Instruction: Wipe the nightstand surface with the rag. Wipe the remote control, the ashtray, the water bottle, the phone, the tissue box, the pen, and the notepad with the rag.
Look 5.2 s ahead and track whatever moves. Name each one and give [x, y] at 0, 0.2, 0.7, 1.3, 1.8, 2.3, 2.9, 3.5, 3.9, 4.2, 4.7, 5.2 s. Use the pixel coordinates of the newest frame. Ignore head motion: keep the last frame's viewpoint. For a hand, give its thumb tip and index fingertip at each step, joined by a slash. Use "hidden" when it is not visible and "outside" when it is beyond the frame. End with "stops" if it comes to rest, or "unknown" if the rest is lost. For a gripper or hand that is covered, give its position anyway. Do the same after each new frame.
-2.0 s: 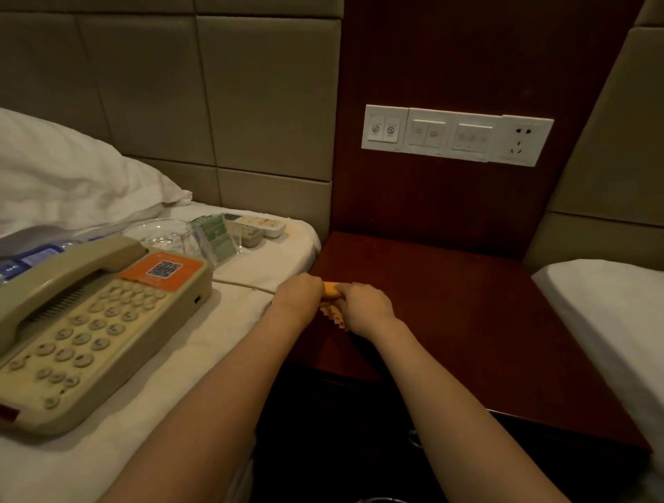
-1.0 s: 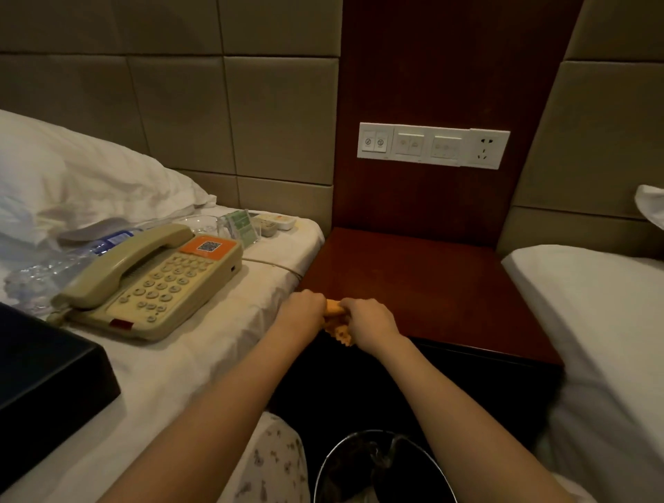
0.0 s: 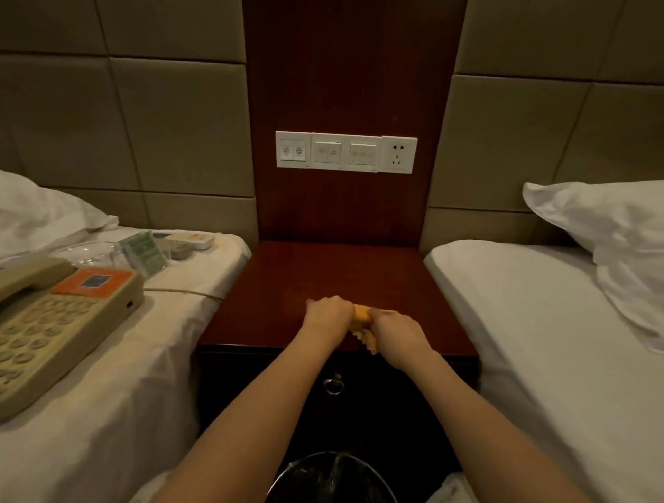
orange rag: [362, 322] [361, 318] [352, 339] [337, 433] [346, 379] [338, 350] [334, 416] [488, 326] [451, 268] [390, 250] [297, 249] [266, 247]
left hand: [334, 315]/[343, 313] [337, 307]/[348, 303] [329, 331]/[333, 333] [314, 407]/[316, 416] [330, 362]/[335, 369] [327, 337]/[337, 336] [322, 397]/[322, 400] [475, 315]/[471, 315] [432, 277]/[437, 275] [380, 262]/[374, 258] [250, 225]/[250, 232] [209, 240]/[218, 224]
right hand: [377, 325]/[371, 318] [375, 316]/[371, 311] [363, 337]/[366, 340] [366, 428]/[367, 433] [364, 380]/[363, 372] [356, 341]/[351, 330] [355, 401]/[353, 399] [509, 313]/[515, 289] [457, 255]/[442, 261] [373, 230]/[385, 250] [291, 236]/[305, 241] [260, 233]/[271, 239]

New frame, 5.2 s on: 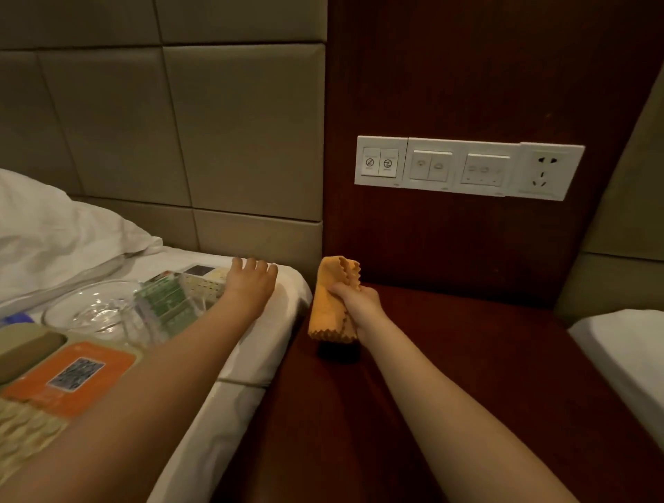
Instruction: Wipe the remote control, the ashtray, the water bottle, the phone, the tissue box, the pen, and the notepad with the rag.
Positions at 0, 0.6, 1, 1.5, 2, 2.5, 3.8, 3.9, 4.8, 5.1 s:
orange rag: [333, 299] [335, 306] [357, 325] [495, 384] outside outside outside outside outside outside
white air-conditioner remote: [220, 276] [244, 263] [342, 248] [464, 420] outside outside outside outside outside outside
left hand: [259, 284]/[272, 260] [273, 271]/[289, 257] [370, 276]/[401, 236] outside/[557, 457] outside outside outside outside outside outside
right hand: [327, 282]/[340, 285] [331, 290]/[349, 298] [347, 284]/[354, 304] [491, 387]/[431, 399] outside outside outside outside outside outside

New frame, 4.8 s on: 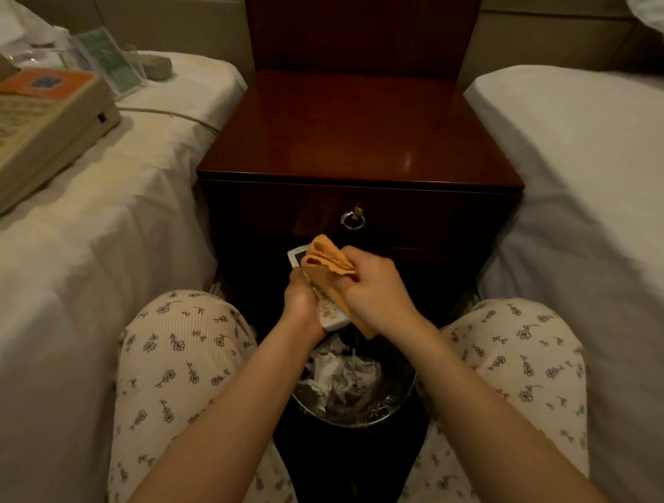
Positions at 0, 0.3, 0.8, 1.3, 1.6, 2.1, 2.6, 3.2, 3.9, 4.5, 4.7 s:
orange rag: [329, 265] [368, 238] [379, 233] [380, 225] [338, 249] [345, 266] [333, 311] [366, 298] [334, 187] [256, 83] [245, 72]
white air-conditioner remote: [320, 296] [346, 294] [349, 316] [351, 300] [334, 298] [328, 292] [309, 280] [307, 270] [250, 118] [200, 14] [194, 14]
left hand: [302, 264]/[334, 271] [332, 266]/[353, 289] [380, 317]/[375, 301] [362, 248]/[382, 290] [330, 240]/[353, 272] [315, 243]/[345, 267] [294, 249]/[318, 269] [285, 231]/[321, 243] [239, 56]/[255, 105] outside/[212, 13] [192, 29]/[190, 35]
right hand: [330, 272]/[331, 280] [371, 238]/[364, 242] [378, 243]/[366, 236] [383, 236]/[370, 225] [351, 262]/[332, 247] [342, 268]/[334, 266] [344, 311]/[329, 317] [351, 286]/[340, 270] [270, 123]/[269, 117] [230, 29]/[240, 61] [219, 31]/[220, 52]

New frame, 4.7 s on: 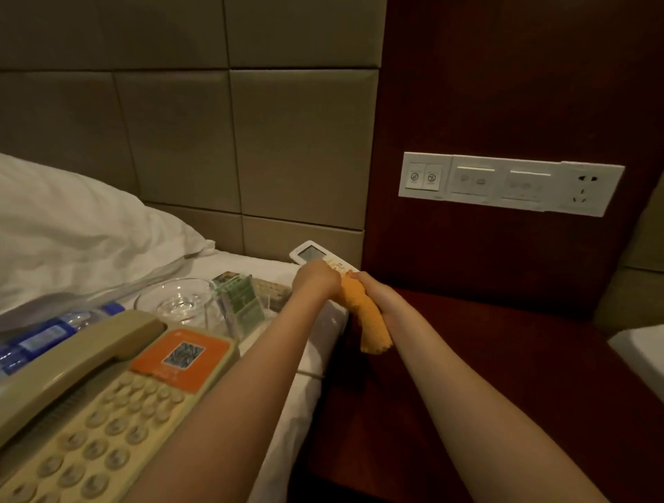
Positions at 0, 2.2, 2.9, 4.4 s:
orange rag: [363, 311] outside outside outside
white air-conditioner remote: [328, 262] [290, 281] stops
grey TV remote: [267, 291] outside outside outside
left hand: [323, 275]/[317, 273] outside/[492, 454] outside outside
right hand: [346, 273]/[342, 290] [531, 480]/[492, 484] outside outside

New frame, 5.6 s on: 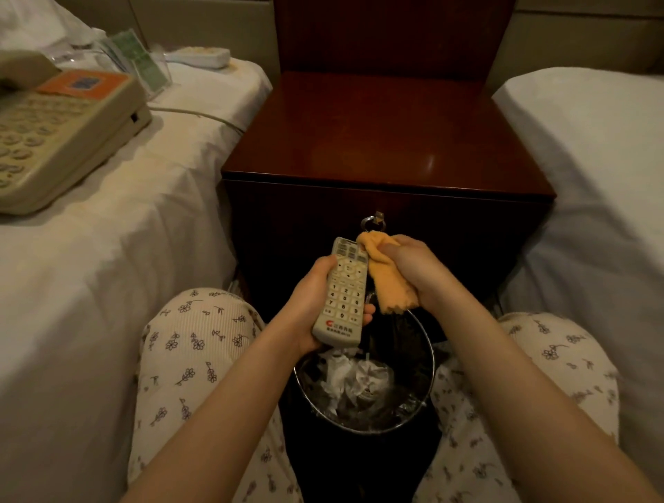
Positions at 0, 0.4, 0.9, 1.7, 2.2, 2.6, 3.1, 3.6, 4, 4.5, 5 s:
orange rag: [386, 272] [370, 288] [354, 313] [363, 267] [356, 280] [345, 255] [357, 249] [349, 261] [358, 272] [329, 287] [355, 306]
grey TV remote: [343, 291] [321, 285] [305, 275] [341, 297] [334, 288] [345, 307] [356, 313] [349, 307] [337, 287] [318, 279] [302, 290]
left hand: [336, 258]/[362, 274] [304, 258]/[331, 265] [289, 259]/[298, 264] [325, 265]/[344, 271] [318, 248]/[338, 259] [335, 248]/[365, 259] [345, 247]/[376, 264] [330, 248]/[361, 263] [308, 241]/[348, 256] [292, 240]/[332, 259] [268, 246]/[302, 250]
right hand: [375, 242]/[370, 245] [346, 262]/[341, 259] [330, 298]/[320, 291] [365, 259]/[359, 243] [355, 250]/[353, 242] [338, 249]/[340, 225] [353, 239]/[351, 218] [341, 259]/[336, 239] [350, 268]/[343, 257] [320, 294]/[310, 274] [344, 278]/[341, 267]

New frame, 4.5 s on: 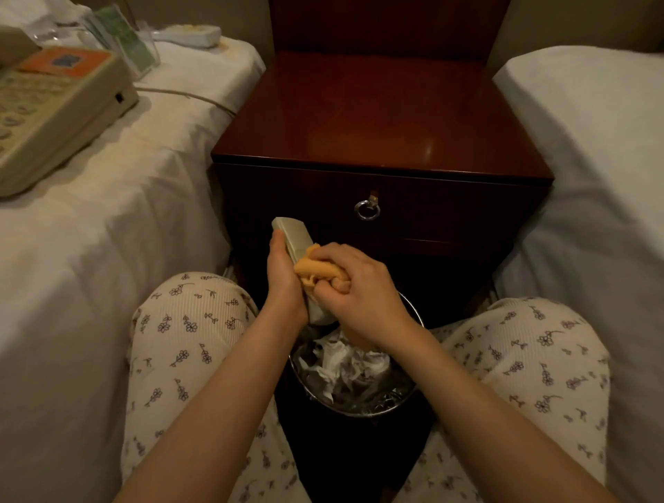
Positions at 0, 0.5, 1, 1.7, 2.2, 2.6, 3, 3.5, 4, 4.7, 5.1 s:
orange rag: [320, 272] [347, 291] [331, 238] [311, 101] [261, 85] [225, 61] [206, 59] [223, 44] [284, 21] [396, 188] [390, 246]
grey TV remote: [302, 261] [292, 265] [278, 233] [245, 100] [204, 6] [177, 6] [169, 27] [156, 36] stops
clear stand with green card: [124, 41] [124, 41] [124, 41] [124, 41] [124, 41] [124, 41] [126, 41] [127, 40] outside [340, 170] [339, 242]
left hand: [284, 225]/[324, 244] [260, 232]/[295, 235] [258, 230]/[275, 209] [179, 63]/[222, 95] outside/[209, 25] [181, 3]/[186, 7] outside/[158, 4] [144, 55]/[101, 22] [223, 4]/outside [344, 196]/[342, 152] [342, 270]/[340, 221]
right hand: [310, 279]/[301, 259] [336, 263]/[333, 252] [333, 238]/[326, 214] [313, 93]/[303, 36] [224, 21]/[230, 48] [195, 24]/[199, 50] [165, 21]/[192, 52] [204, 20]/[208, 40] outside [385, 140]/[377, 136] [380, 200]/[373, 198]

